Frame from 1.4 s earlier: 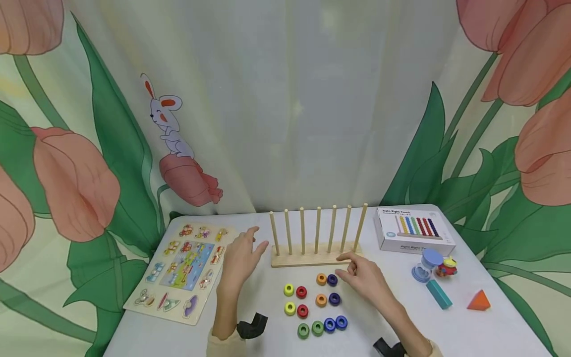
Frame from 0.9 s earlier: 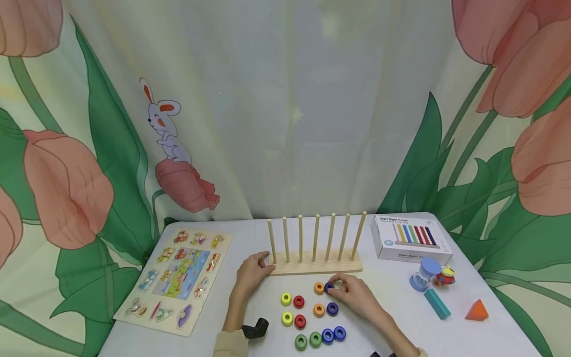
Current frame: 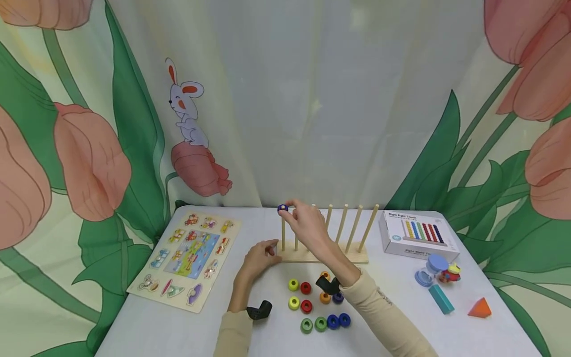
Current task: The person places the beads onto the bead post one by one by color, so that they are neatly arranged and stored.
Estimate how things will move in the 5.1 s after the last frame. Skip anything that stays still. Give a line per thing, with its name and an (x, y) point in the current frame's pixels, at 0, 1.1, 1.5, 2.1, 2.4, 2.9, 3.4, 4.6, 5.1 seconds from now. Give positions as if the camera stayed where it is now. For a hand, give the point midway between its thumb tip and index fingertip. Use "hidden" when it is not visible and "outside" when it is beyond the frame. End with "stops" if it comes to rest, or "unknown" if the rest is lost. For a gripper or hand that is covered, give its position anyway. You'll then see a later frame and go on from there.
dark purple wooden bead: (283, 208) (283, 248) stops
dark purple wooden bead: (338, 297) (340, 295) (314, 251) (283, 205) (283, 243) stops
orange wooden bead: (325, 276) (325, 276) (325, 276) (325, 276) (325, 276) (325, 274) (314, 251) (296, 247) (296, 247)
orange wooden bead: (325, 297) (325, 297) (325, 297) (325, 297) (325, 297) (325, 297) (325, 297) (325, 297) (317, 277)
right hand: (285, 208) (337, 297) (314, 252) (283, 207) (295, 224) (325, 277) (314, 253) (321, 281) (316, 281)

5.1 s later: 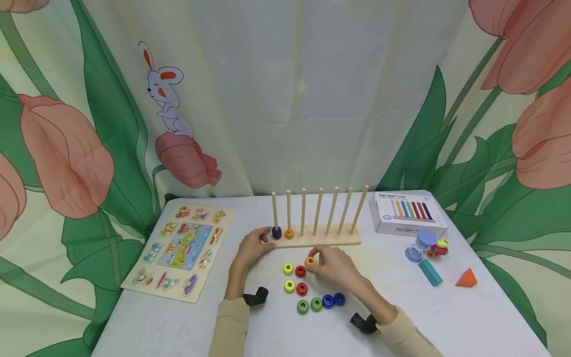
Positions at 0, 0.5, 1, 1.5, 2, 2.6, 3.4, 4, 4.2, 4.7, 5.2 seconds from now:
orange wooden bead: (310, 262) (292, 197) (289, 190) (289, 230) stops
red wooden bead: (300, 271) (300, 271) (300, 271) (300, 271) (300, 269) (300, 212) (301, 233) stops
red wooden bead: (302, 289) (302, 289) (302, 289) (302, 289) (302, 289) (302, 289) (302, 289) (302, 289) (301, 288) (305, 230) (306, 185)
right hand: (310, 266) (291, 200) (289, 190) (295, 245) (302, 271) (302, 214) (308, 193) (301, 281) (302, 290) (307, 234) (308, 186)

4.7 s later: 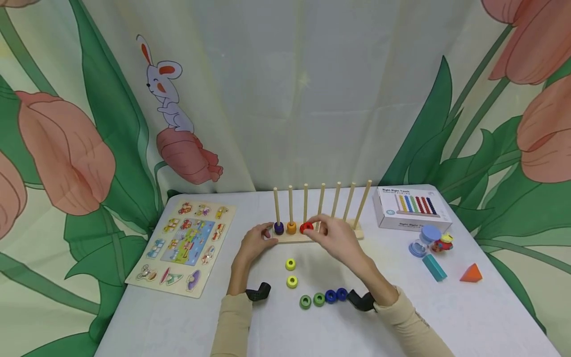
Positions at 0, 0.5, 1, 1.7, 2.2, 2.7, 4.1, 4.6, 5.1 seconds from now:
red wooden bead: (308, 226) (309, 181) (304, 225) stops
yellow wooden bead: (291, 265) (291, 265) (291, 265) (290, 263) (303, 221) (323, 181) (317, 229) stops
yellow wooden bead: (292, 282) (292, 282) (292, 282) (292, 282) (292, 282) (292, 282) (292, 282) (299, 246) (325, 181)
right hand: (309, 231) (310, 182) (303, 195) (292, 266) (305, 224) (328, 183) (294, 284) (303, 248) (328, 182)

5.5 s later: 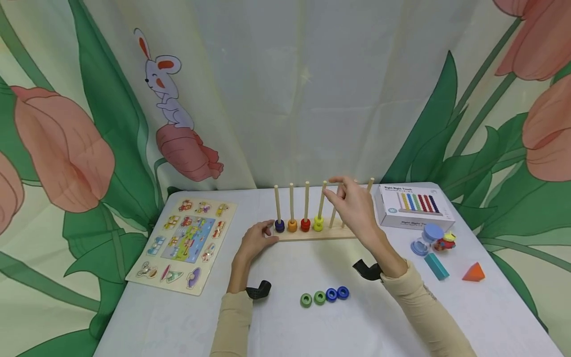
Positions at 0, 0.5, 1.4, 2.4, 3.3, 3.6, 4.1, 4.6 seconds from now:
blue wooden bead: (343, 293) (343, 293) (341, 267) (330, 226) stops
blue wooden bead: (331, 295) (331, 295) (331, 295) (331, 295) (332, 293) (334, 252) (344, 179) (331, 221)
right hand: (329, 188) (335, 253) (342, 268) (343, 185) (332, 296) (335, 255) (345, 181) (334, 207)

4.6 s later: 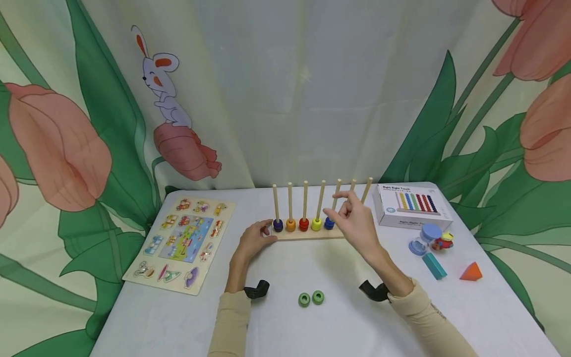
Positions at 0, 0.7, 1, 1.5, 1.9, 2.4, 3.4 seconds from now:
green wooden bead: (318, 297) (318, 299) (323, 272) (356, 180) (341, 224) stops
green wooden bead: (304, 298) (304, 298) (304, 298) (304, 298) (304, 298) (304, 298) (339, 204)
right hand: (332, 206) (320, 302) (326, 273) (360, 181) (357, 189) (312, 291) (338, 215)

